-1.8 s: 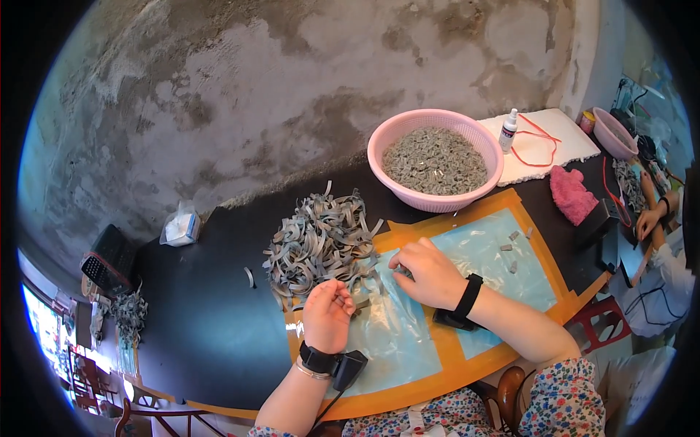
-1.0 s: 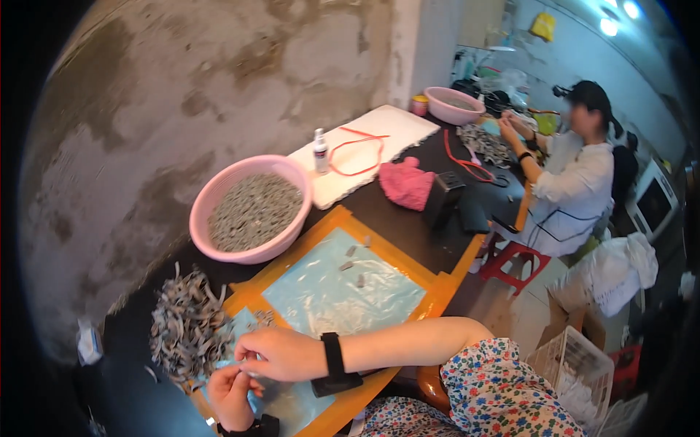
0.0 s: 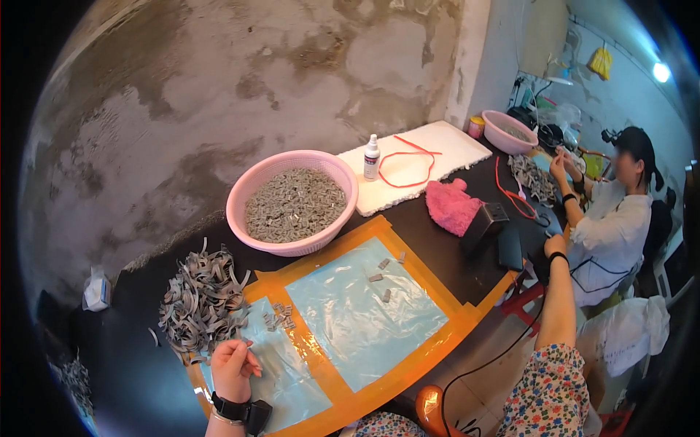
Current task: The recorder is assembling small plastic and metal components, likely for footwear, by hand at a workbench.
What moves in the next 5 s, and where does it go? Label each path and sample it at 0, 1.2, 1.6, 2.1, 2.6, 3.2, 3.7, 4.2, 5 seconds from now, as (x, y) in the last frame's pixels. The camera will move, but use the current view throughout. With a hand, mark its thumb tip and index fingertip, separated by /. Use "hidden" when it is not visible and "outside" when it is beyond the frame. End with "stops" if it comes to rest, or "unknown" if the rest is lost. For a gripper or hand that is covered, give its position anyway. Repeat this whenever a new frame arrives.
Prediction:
short grey strap: (247, 343) (248, 345) (247, 345) (242, 348) (252, 346) (263, 345) (255, 336) (272, 309) (258, 347)
small metal buckle: hidden hidden hidden hidden hidden hidden hidden (270, 324) (252, 340)
left hand: (237, 345)/(244, 346) (241, 348)/(246, 350) (232, 349)/(237, 349) (232, 347)/(236, 348) (243, 349)/(252, 346) (255, 354)/(253, 328) (255, 354)/(258, 330) (274, 333)/(265, 323) (246, 343)/(252, 337)
right hand: (549, 239)/(550, 238) (547, 232)/(546, 233) (540, 232)/(539, 233) (536, 241)/(538, 238) (506, 256)/(508, 249) (340, 355)/(328, 335) (261, 337)/(261, 338) (277, 304)/(270, 305) (266, 344)/(259, 341)

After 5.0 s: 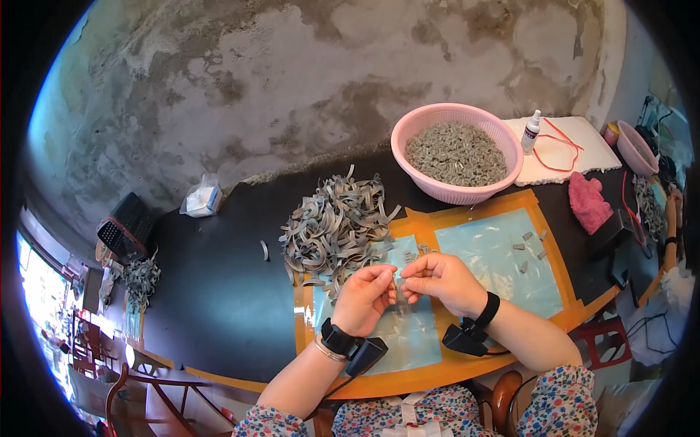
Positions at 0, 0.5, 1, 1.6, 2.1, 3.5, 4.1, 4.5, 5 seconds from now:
short grey strap: (400, 281) (404, 280) (405, 292) (406, 303) (404, 303) (401, 303) (398, 304) (402, 295) (401, 303)
small metal buckle: (393, 273) (399, 282) (403, 292) (406, 304) (404, 304) (404, 303) (406, 302) (399, 295) (405, 303)
left hand: (385, 275)/(394, 270) (394, 294)/(394, 278) (399, 305)/(397, 288) (401, 314)/(402, 299) (400, 315)/(401, 298) (398, 315)/(400, 298) (399, 317)/(400, 299) (395, 308)/(397, 290) (402, 316)/(403, 299)
right hand: (411, 280)/(402, 275) (415, 280)/(405, 274) (416, 291)/(411, 290) (418, 300)/(407, 298) (415, 298)/(405, 298) (417, 296)/(411, 298) (416, 297)/(413, 292) (422, 301)/(405, 286) (424, 295)/(414, 299)

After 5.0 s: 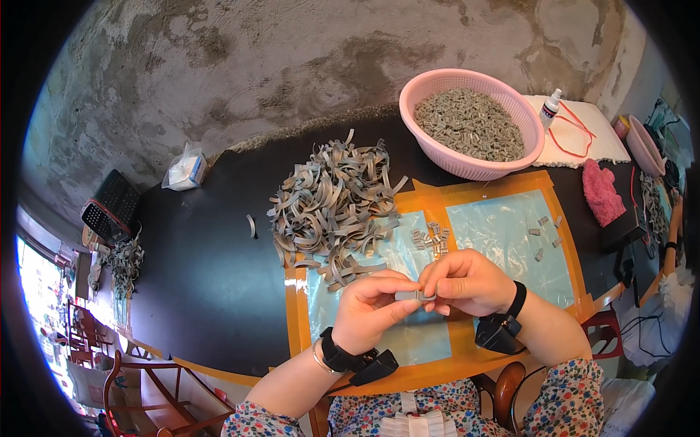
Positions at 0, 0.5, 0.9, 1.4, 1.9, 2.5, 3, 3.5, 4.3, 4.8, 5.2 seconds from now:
right hand: (442, 286)/(429, 291) (429, 297)/(425, 295) (430, 302)/(424, 300) (429, 301)/(423, 301) (427, 301)/(423, 299) (431, 298)/(420, 293) (429, 300)/(439, 281) (426, 295)/(432, 287) (429, 283)/(428, 284) stops

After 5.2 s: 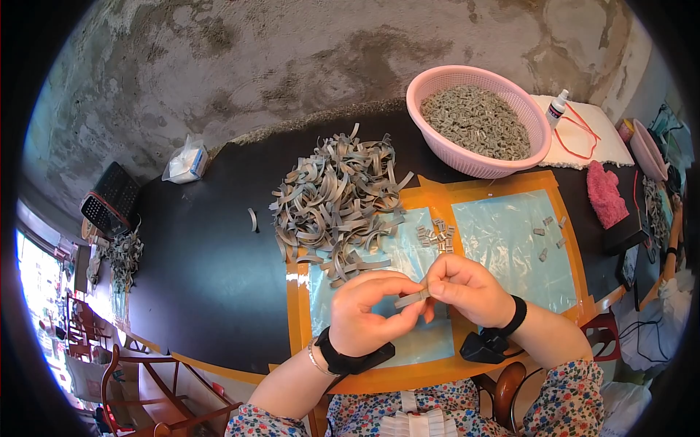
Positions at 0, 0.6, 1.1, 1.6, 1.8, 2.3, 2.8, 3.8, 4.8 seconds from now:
short grey strap: (412, 298) (406, 289) (407, 288) (417, 293) (426, 293) (413, 302) (415, 303) (422, 287) (421, 290)
left hand: (415, 308)/(416, 289) (413, 303)/(410, 280) (413, 305)/(412, 276) (423, 312)/(412, 274) (420, 311)/(418, 285) (418, 308)/(415, 294) (416, 310)/(414, 296) (411, 291)/(414, 282) (410, 294)/(414, 289)
right hand: (437, 286)/(434, 292) (433, 281)/(421, 290) (438, 279)/(428, 275) (432, 295)/(424, 292) (437, 291)/(430, 287) (436, 297)/(431, 294) (439, 296)/(432, 294) (434, 294)/(438, 286) (432, 292)/(434, 287)

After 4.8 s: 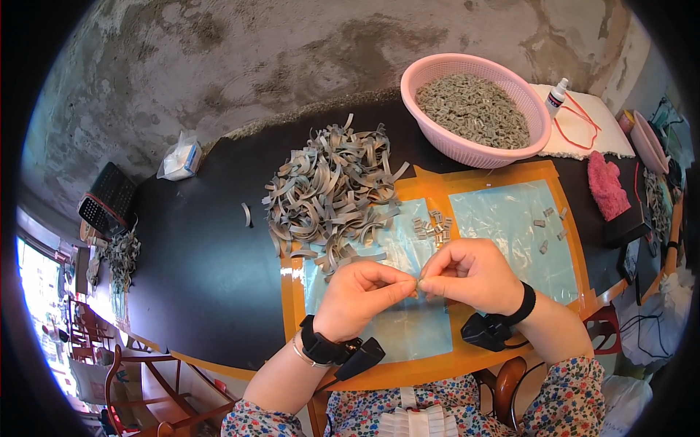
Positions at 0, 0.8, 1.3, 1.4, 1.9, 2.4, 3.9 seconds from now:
right hand: (428, 287)/(431, 282) (431, 287)/(432, 280) (423, 285)/(425, 281) (422, 283)/(423, 279) (425, 274)/(415, 269) (425, 278)/(418, 272) (423, 286)/(426, 269)

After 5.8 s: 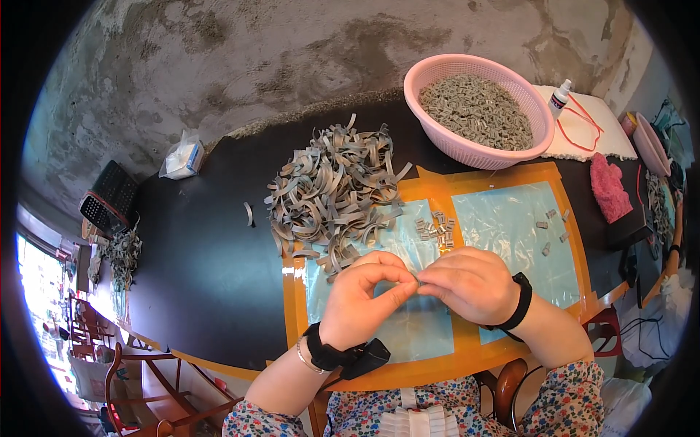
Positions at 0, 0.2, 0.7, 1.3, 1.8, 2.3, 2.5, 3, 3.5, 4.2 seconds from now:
small metal buckle: hidden hidden hidden hidden (420, 272) (422, 275) (419, 274) (420, 277) (420, 280) (422, 292)
left hand: (408, 291)/(411, 284) (408, 288)/(411, 282) (408, 284)/(410, 280) (396, 273)/(397, 261) (408, 287)/(408, 265) (406, 284)/(411, 272) (407, 282)/(408, 272) (410, 285)/(412, 283) (406, 285)/(408, 280) (408, 288)/(406, 289)

